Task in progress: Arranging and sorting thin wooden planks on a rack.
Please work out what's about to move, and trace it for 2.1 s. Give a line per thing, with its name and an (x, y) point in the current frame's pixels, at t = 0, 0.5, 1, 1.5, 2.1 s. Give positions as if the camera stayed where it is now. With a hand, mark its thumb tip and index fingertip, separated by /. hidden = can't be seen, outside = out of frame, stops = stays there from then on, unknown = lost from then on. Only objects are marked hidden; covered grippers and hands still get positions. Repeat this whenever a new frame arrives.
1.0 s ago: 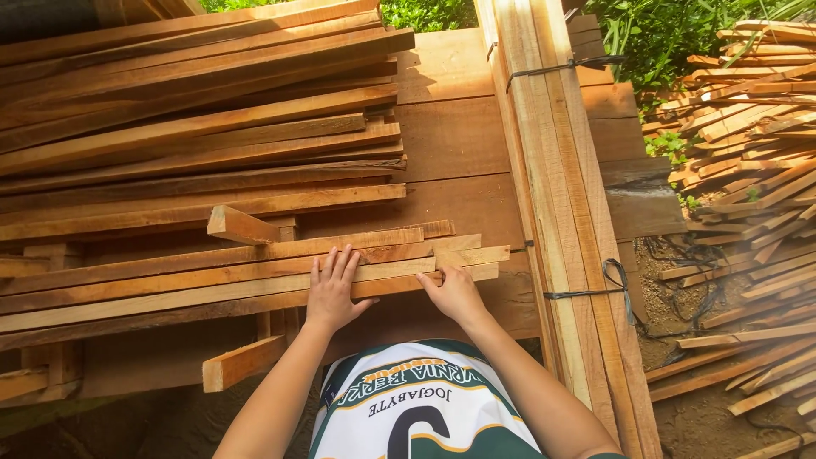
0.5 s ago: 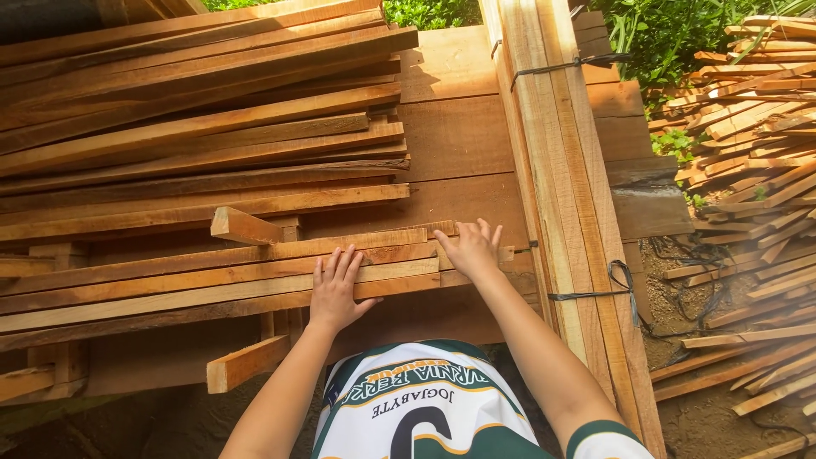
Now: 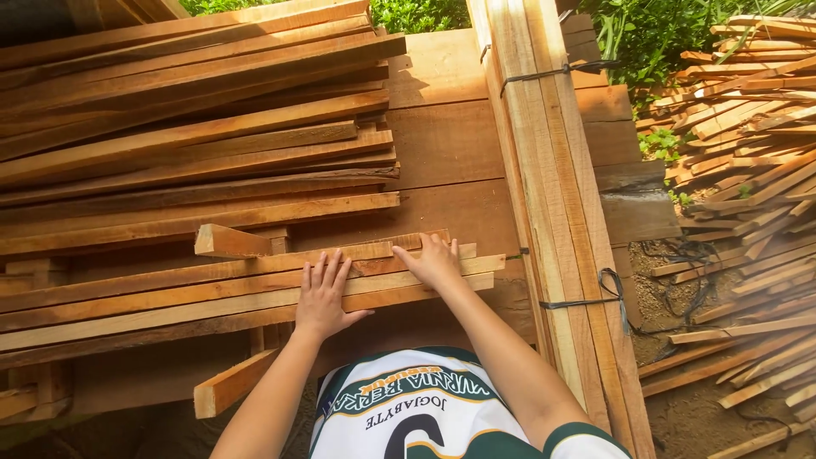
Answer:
pale thin wooden plank: (217, 309) (217, 309) (217, 309) (220, 307) (191, 312)
long brown-sided wooden plank: (246, 320) (246, 320) (246, 320) (248, 319) (219, 324)
tan thin wooden plank: (467, 251) (467, 251) (441, 250) (431, 251) (431, 251)
right hand: (394, 247)/(421, 237) (446, 254)/(472, 253) (399, 266)/(426, 261) (476, 252)/(498, 251) (427, 249)/(450, 251)

